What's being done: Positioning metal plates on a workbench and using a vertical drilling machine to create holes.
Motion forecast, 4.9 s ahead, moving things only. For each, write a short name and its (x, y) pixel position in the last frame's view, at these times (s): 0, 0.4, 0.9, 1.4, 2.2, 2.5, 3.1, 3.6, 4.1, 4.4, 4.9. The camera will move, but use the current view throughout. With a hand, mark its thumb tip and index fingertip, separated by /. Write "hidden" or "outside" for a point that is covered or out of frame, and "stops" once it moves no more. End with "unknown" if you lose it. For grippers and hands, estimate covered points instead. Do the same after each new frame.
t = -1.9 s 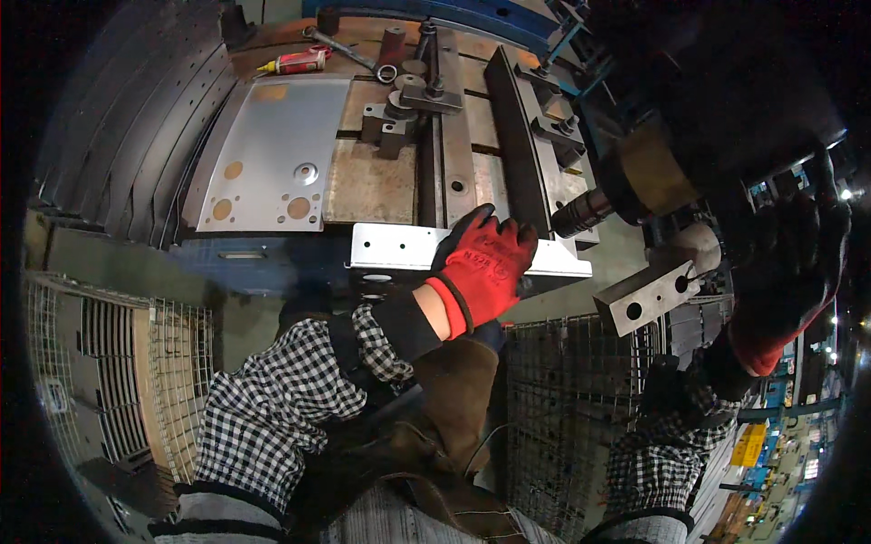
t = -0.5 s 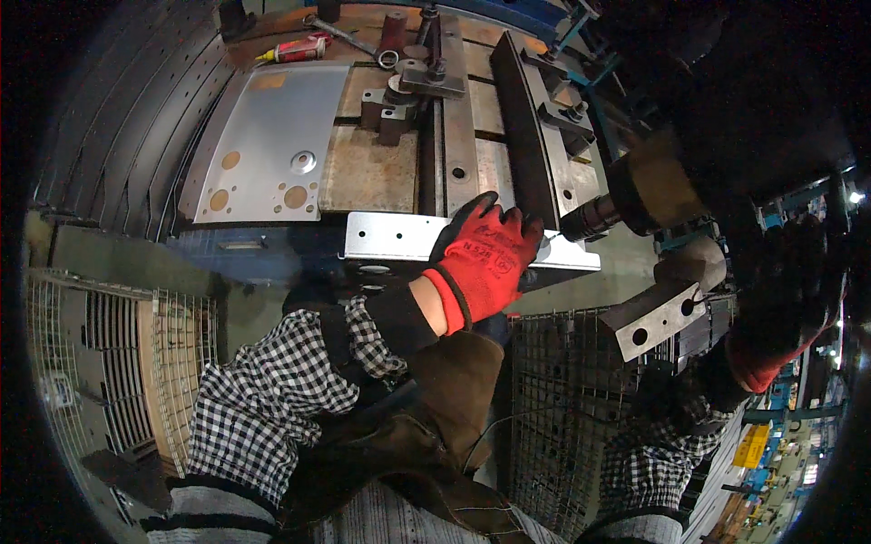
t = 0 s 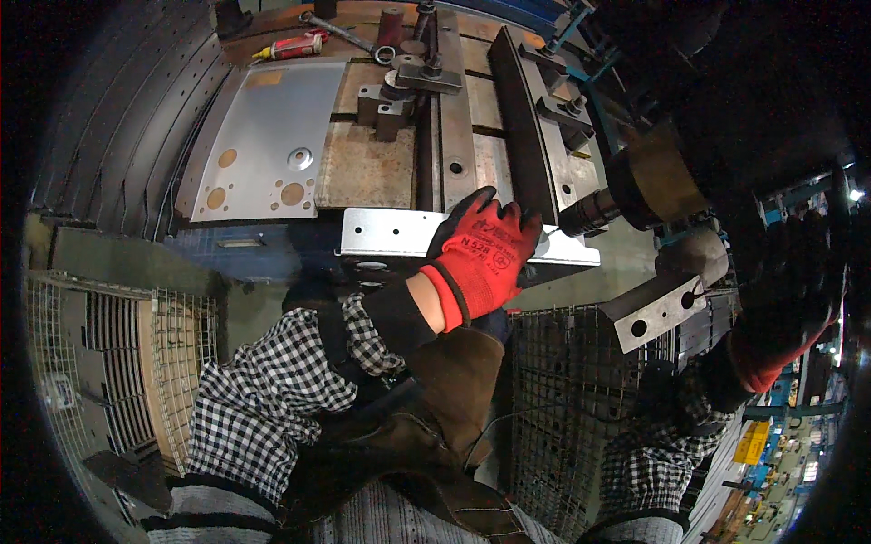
right hand: (785, 246)/(817, 223) (786, 251)/(819, 227) (777, 252)/(813, 229) (828, 303)/(819, 224) (828, 310)/(817, 219) (823, 305)/(818, 223) (748, 288)/(760, 239) (571, 266)/(589, 244) (580, 264)/(592, 248) stops

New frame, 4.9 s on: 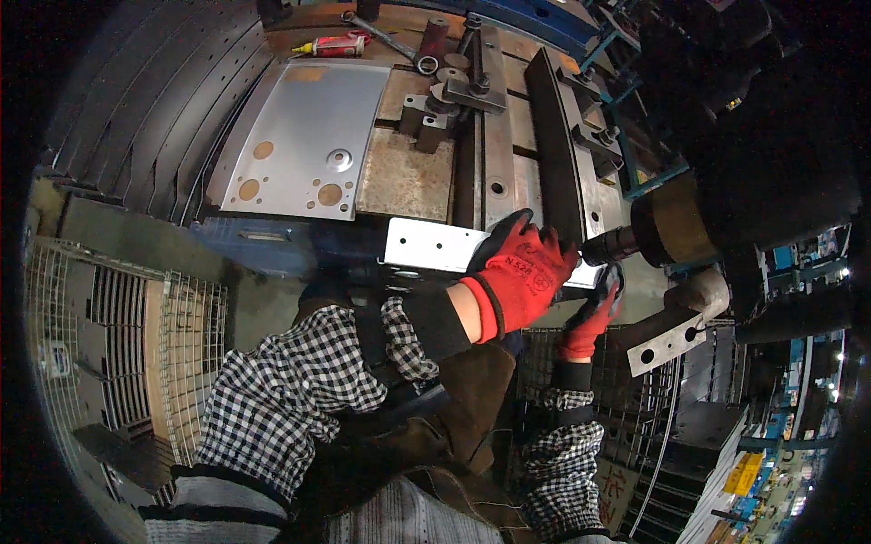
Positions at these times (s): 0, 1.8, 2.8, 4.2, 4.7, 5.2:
flanged steel plate with holes: (490, 258) (483, 255) (492, 254) (508, 240) (512, 249) (522, 256)
black and brass drilling machine head: (731, 199) (731, 199) (745, 188) (682, 30) (620, 83) (601, 92)
left hand: (539, 298)/(561, 242) (532, 295)/(550, 251) (542, 294)/(558, 247) (545, 273)/(561, 237) (535, 268)/(556, 229) (529, 268)/(549, 225)
right hand: (596, 290)/(611, 273) (686, 332)/(695, 295) (814, 304)/(829, 258) unknown

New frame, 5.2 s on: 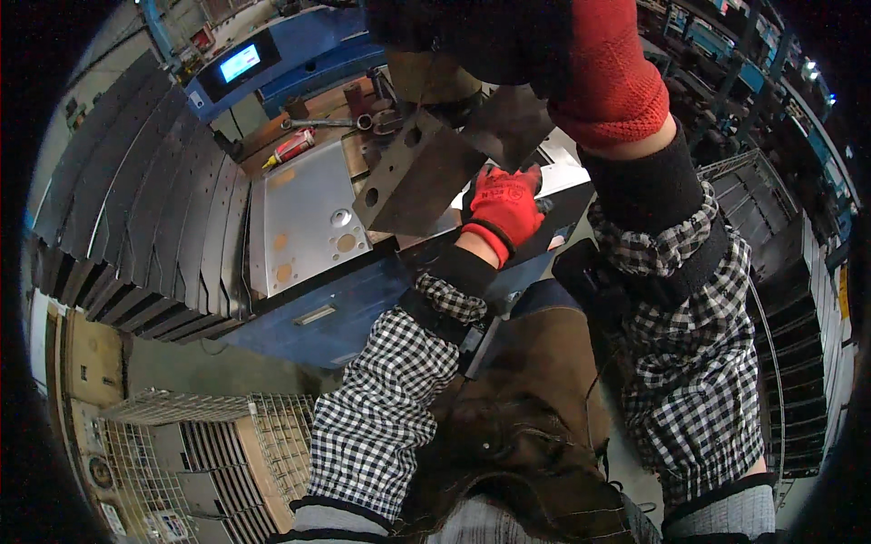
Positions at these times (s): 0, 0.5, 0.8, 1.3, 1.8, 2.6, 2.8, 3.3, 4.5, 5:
flanged steel plate with holes: (524, 211) (524, 215) (526, 215) (527, 215) (520, 217) (520, 243) (515, 243) (517, 248) (530, 226) (536, 224)
black and brass drilling machine head: (435, 34) (437, 41) (434, 47) (437, 47) (430, 53) (437, 57) (432, 59) (436, 62) (432, 70) (432, 70)

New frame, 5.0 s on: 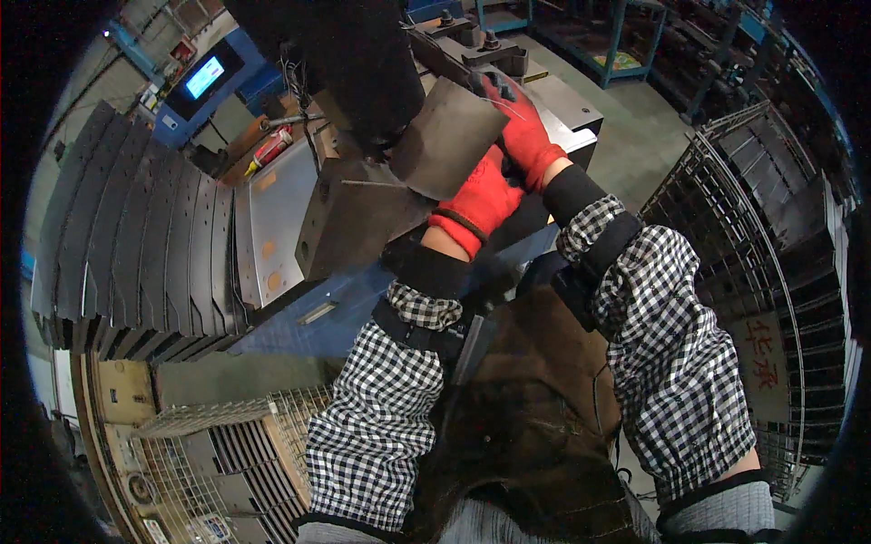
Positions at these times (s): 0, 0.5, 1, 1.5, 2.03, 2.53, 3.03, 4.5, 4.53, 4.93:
flanged steel plate with holes: (524, 201) (525, 199) (520, 199) (522, 199) (518, 199) (506, 192) (513, 213) (489, 213) (498, 212) (566, 209)
black and brass drilling machine head: (347, 65) (347, 65) (347, 65) (347, 65) (347, 65) (347, 65) (326, 40) hidden hidden hidden
left hand: (523, 180)/(501, 146) (521, 183)/(499, 146) (516, 183)/(493, 150) (521, 180)/(497, 147) (515, 179)/(491, 148) (524, 182)/(503, 141) (530, 179)/(509, 139) (520, 214)/(506, 156) (534, 217)/(521, 156) (490, 270)/(480, 224)
right hand: (470, 102)/(472, 73) (464, 94)/(483, 80) (461, 103)/(471, 79) (465, 90)/(481, 78) (464, 93)/(477, 79) (509, 11)/outside unknown

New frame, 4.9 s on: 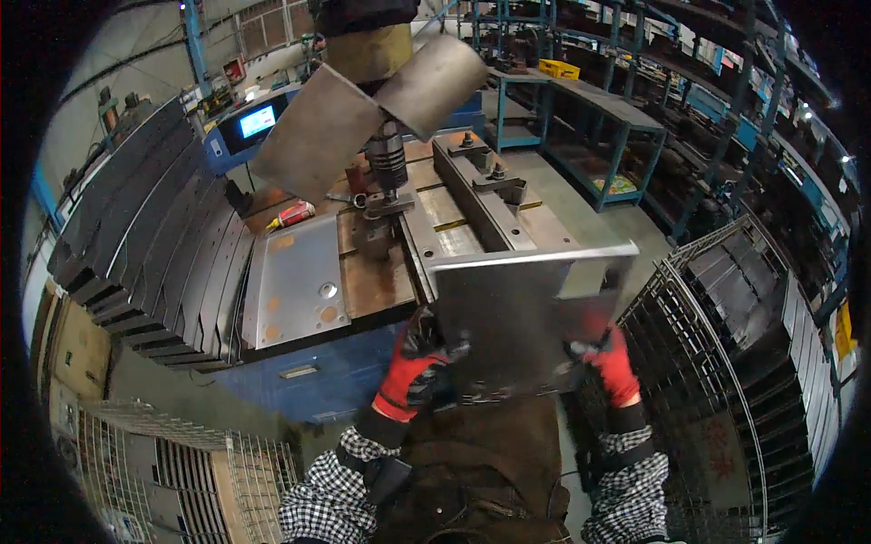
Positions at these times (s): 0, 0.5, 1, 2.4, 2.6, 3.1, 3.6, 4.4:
flanged steel plate with holes: (524, 324) (461, 306) (454, 300) (458, 300) (454, 302) (447, 304) (446, 308) (440, 305)
black and brass drilling machine head: (367, 38) (367, 38) (367, 38) (365, 117) (362, 141) (371, 179) (374, 187) (366, 191)
left hand: (453, 366)/(450, 328) (457, 369)/(464, 362) (504, 354)/(495, 300) (485, 312)/(485, 262) (483, 312)/(482, 261) (477, 318)/(480, 265) (483, 314)/(481, 264) (491, 317)/(478, 266)
right hand: (563, 356)/(573, 312) (472, 299)/(442, 248) (466, 301)/(447, 257) (378, 15)/outside (376, 43)/(359, 3) (414, 111)/(407, 60) (401, 129)/(397, 73) (391, 138)/(392, 77)

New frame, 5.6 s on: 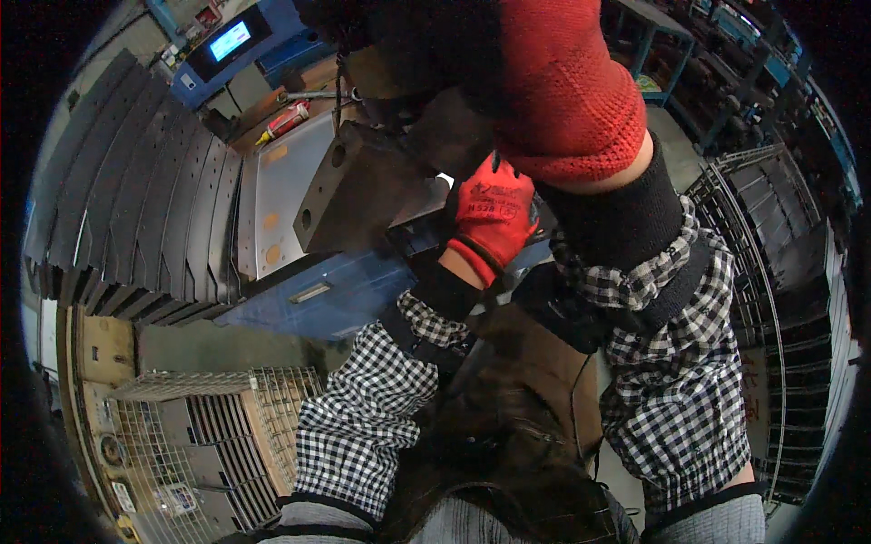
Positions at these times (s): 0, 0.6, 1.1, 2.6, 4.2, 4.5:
flanged steel plate with holes: (470, 218) (466, 217) (464, 214) (506, 199) stops
left hand: (523, 214)/(515, 182) (521, 213)/(512, 189) (529, 209)/(520, 171) (536, 215)/(519, 160) (532, 210)/(519, 152) (534, 209)/(519, 150)
right hand: outside outside outside (470, 113)/(481, 113) stops

